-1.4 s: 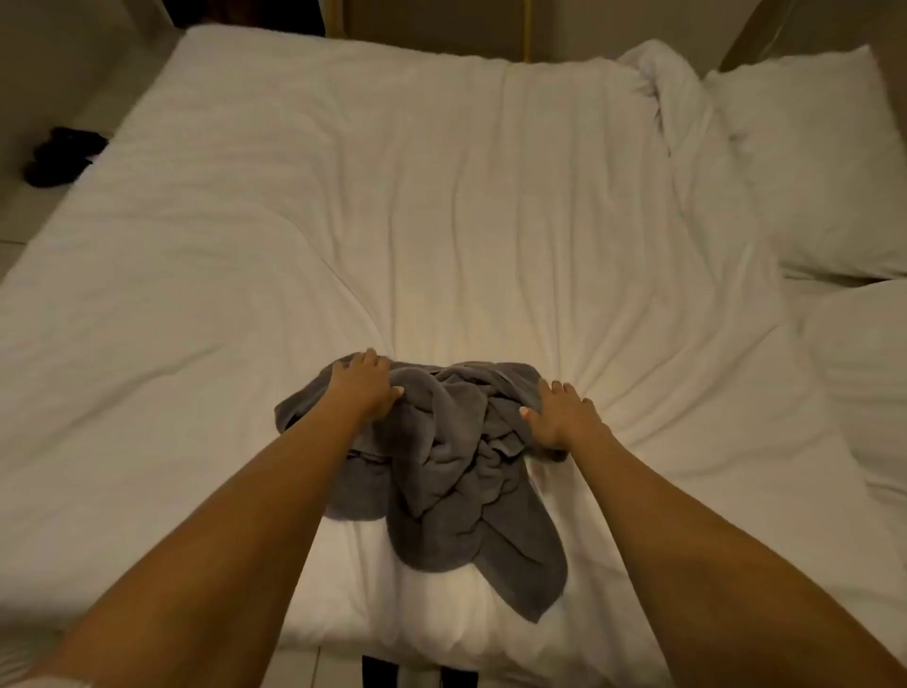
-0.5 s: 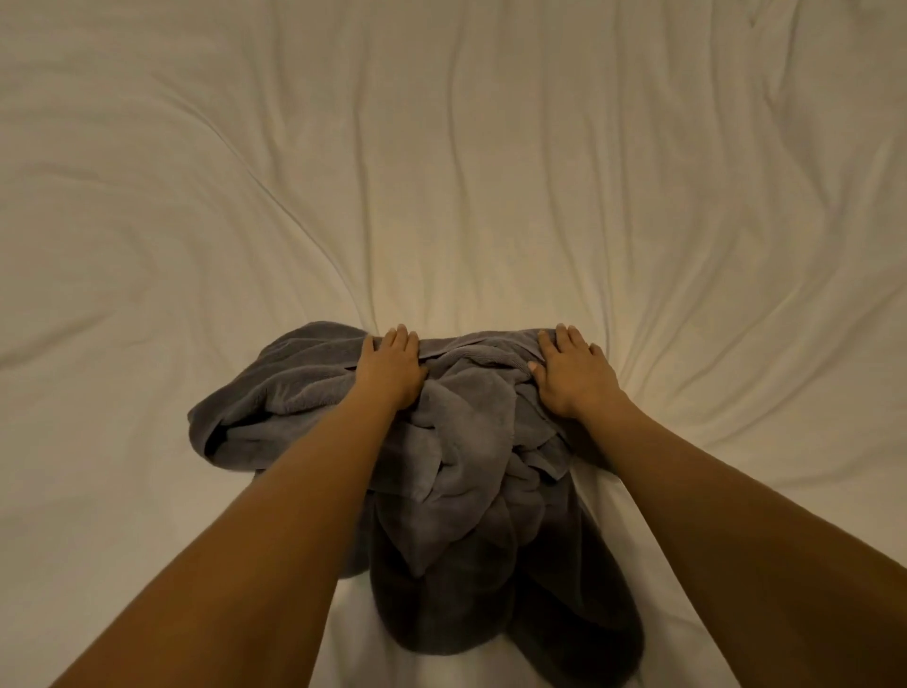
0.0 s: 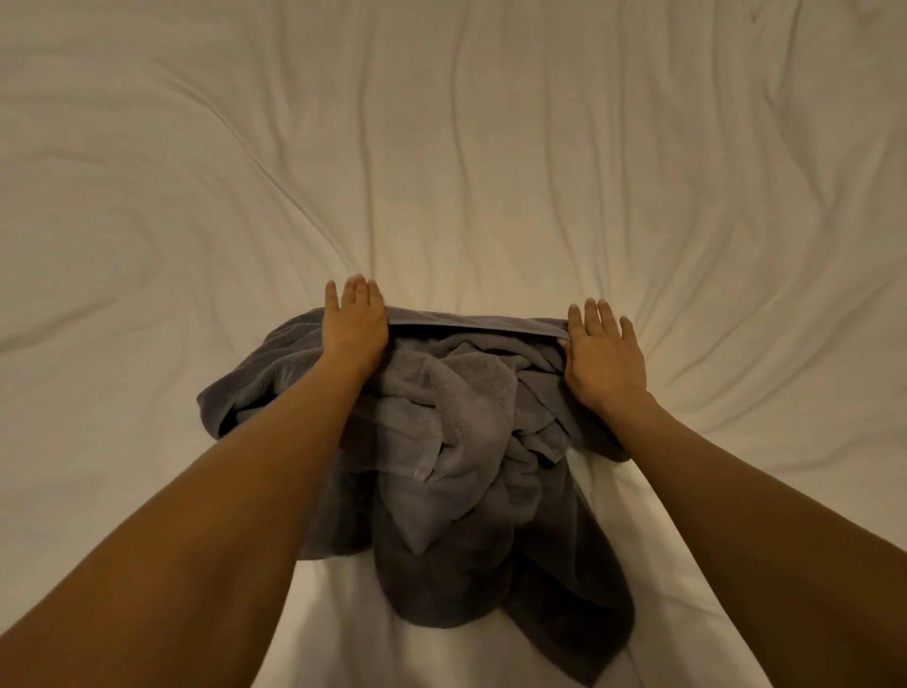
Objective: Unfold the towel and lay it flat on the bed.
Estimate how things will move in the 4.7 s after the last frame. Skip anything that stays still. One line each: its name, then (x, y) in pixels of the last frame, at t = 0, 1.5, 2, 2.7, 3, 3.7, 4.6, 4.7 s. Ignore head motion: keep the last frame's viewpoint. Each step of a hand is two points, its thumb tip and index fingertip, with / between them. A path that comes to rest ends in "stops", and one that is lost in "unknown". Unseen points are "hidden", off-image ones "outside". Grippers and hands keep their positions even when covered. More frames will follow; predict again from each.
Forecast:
gray towel: (446, 440) (435, 512) (441, 490) (440, 495) (442, 484) hidden (494, 173) (470, 233)
left hand: (374, 315)/(370, 274) (140, 427)/(99, 336) (87, 434)/(50, 349) (215, 471)/(210, 392) (317, 456)/(301, 391) unknown
right hand: (570, 343)/(576, 302) (689, 462)/(707, 457) (758, 432)/(765, 428) (644, 551)/(622, 471) (575, 524)/(570, 461) unknown

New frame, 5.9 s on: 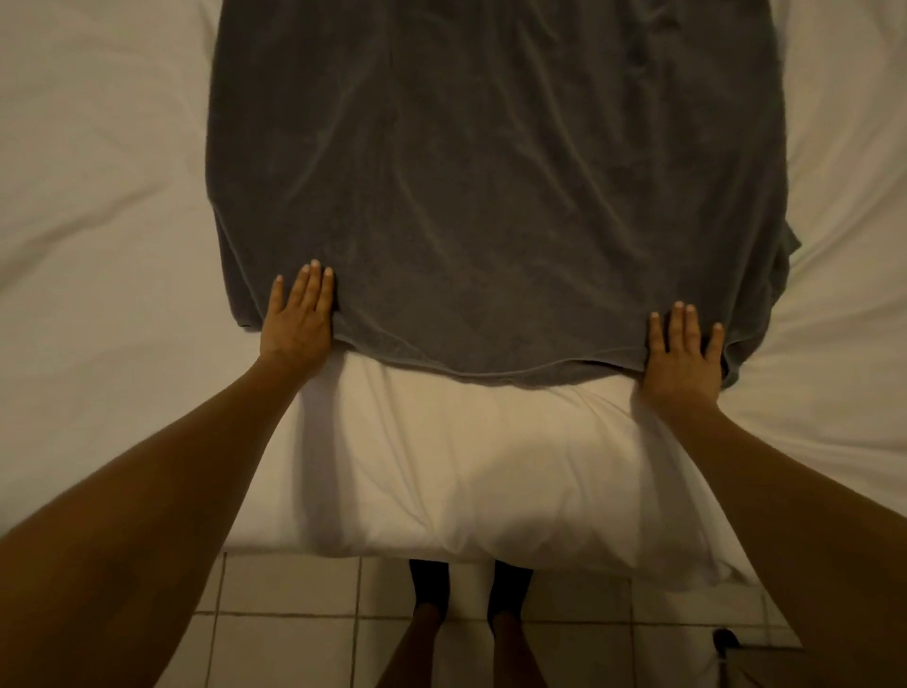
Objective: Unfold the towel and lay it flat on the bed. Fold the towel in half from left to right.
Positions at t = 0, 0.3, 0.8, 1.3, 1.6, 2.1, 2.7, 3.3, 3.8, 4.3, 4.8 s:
gray towel: (496, 163) (501, 181) (504, 208) (494, 254) (493, 263) (476, 260) (430, 279) (429, 288) (475, 250) (486, 235) (488, 231)
left hand: (335, 320)/(325, 267) (312, 365)/(308, 310) (294, 470)/(289, 409) (295, 539)/(288, 479) (370, 517)/(352, 456) (501, 457)/(474, 401) (661, 327)/(651, 279) (782, 254)/(774, 206) (853, 284)/(871, 254) (819, 275)/(846, 277) (829, 257)/(861, 253)
right hand: (645, 368)/(662, 309) (656, 405)/(664, 352) (680, 477)/(689, 409) (679, 555)/(691, 486) (655, 547)/(664, 482) (636, 475)/(661, 441) (774, 313)/(796, 288) (780, 298)/(774, 300) outside (850, 373)/(873, 368) (893, 324)/(886, 342)

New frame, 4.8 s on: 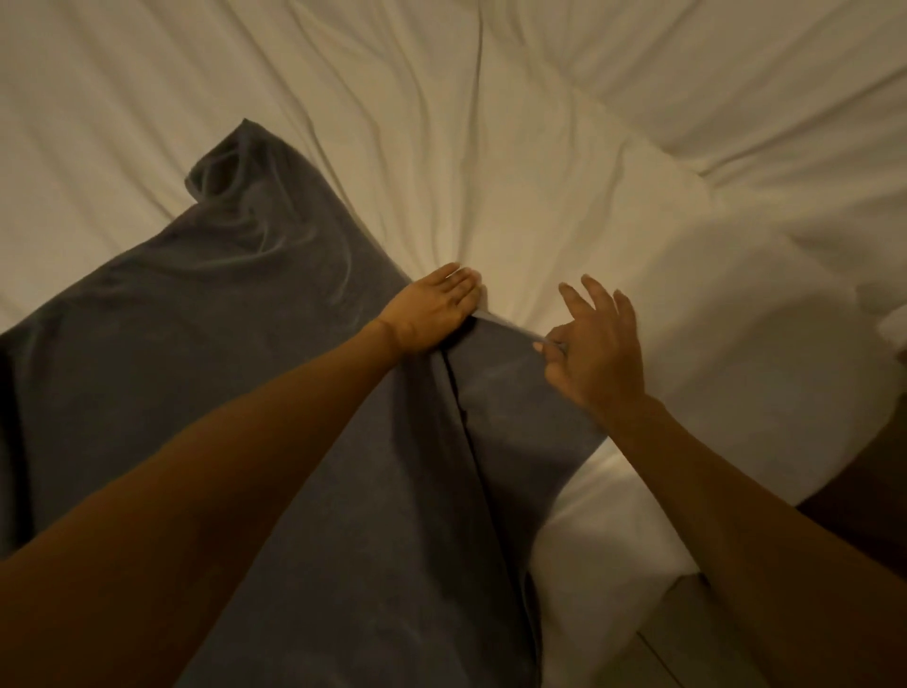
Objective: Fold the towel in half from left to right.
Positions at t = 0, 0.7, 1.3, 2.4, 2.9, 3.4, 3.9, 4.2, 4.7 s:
gray towel: (227, 426) (298, 427) (354, 397) (274, 437) (346, 427) (346, 427) (346, 427) (346, 427) (344, 456)
left hand: (459, 304)/(485, 275) (324, 38)/outside (467, 125)/(449, 65) (393, 486)/(366, 434) (240, 644)/(207, 596) outside/(164, 650) outside/(169, 652) outside outside
right hand: (542, 340)/(555, 349) (687, 307)/(697, 328) (650, 322)/(675, 271) (521, 526)/(541, 472) (409, 635)/(430, 570) (382, 650)/(400, 586) outside/(350, 678) outside outside

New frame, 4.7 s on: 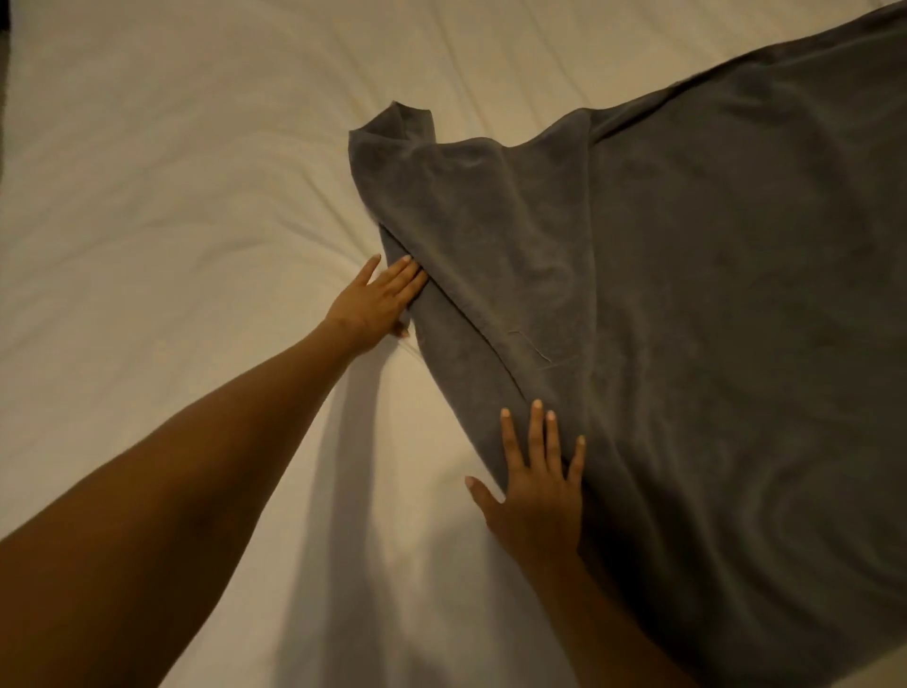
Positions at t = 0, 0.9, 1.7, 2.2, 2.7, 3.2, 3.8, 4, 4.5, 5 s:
gray towel: (673, 348) (740, 330) (775, 316) (778, 306) (786, 300) (769, 304) (790, 298) (775, 288) (740, 292) (692, 317)
left hand: (407, 325)/(426, 263) (354, 260)/(388, 215) (547, 256)/(532, 204) (551, 209)/(532, 217) (568, 181)/(566, 186) (529, 204)/(550, 144) (500, 205)/(517, 142) (424, 206)/(439, 158) (317, 311)/(338, 251) (286, 374)/(302, 325)
right hand: (476, 476)/(512, 419) (552, 453)/(569, 408) (648, 408)/(679, 391) (758, 403)/(777, 389) (737, 367)/(759, 347) (627, 338)/(683, 293) (790, 407)/(826, 366) (786, 414)/(830, 351) (632, 651)/(677, 558) outside/(548, 607)

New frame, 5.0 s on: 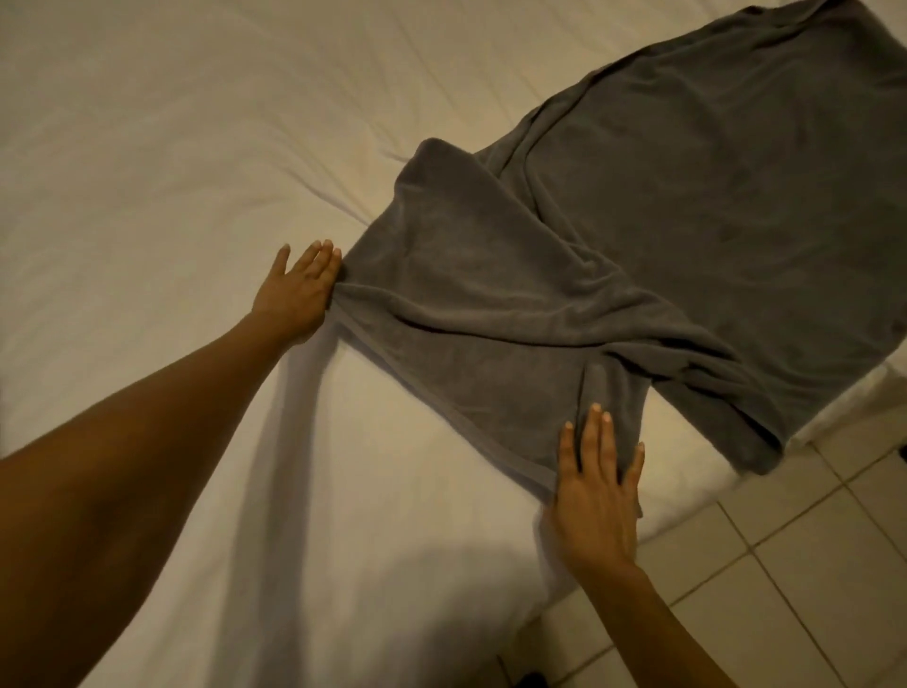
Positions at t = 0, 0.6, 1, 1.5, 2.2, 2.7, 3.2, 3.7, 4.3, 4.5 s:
gray towel: (631, 255) (552, 222) (513, 273) (517, 264) (646, 192) (765, 161) (819, 151) (831, 138) (889, 117) outside
left hand: (327, 290)/(335, 248) (63, 182)/(101, 136) (160, 267)/(177, 226) (186, 259)/(189, 221) (307, 151)/(323, 59) (504, 22)/outside outside outside outside outside
right hand: (551, 521)/(573, 437) (354, 512)/(386, 436) (256, 595)/(310, 525) (294, 497)/(345, 479) (576, 354)/(606, 338) (782, 286)/(797, 252) outside outside outside outside

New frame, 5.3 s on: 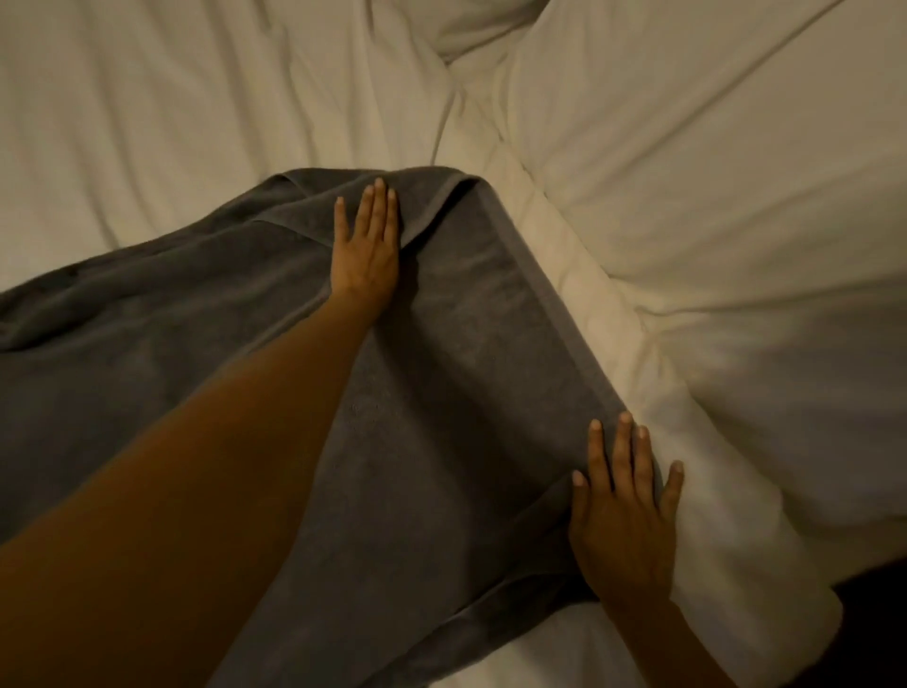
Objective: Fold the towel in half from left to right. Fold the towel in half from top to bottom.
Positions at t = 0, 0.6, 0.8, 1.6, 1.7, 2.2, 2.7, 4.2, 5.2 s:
gray towel: (333, 440) (340, 397) (287, 375) (286, 469) (286, 469) (286, 469) (285, 460) outside (201, 665)
left hand: (396, 246)/(385, 188) (395, 170)/(382, 100) (411, 258)/(381, 220) (397, 549)/(371, 492) (390, 580)/(367, 513) outside outside/(156, 686) outside outside
right hand: (584, 473)/(606, 427) (546, 470)/(564, 431) (526, 459)/(544, 428) (557, 545)/(549, 493) (562, 563)/(558, 510) (548, 621)/(543, 545) (538, 539)/(526, 471) outside (534, 683)/(469, 590)

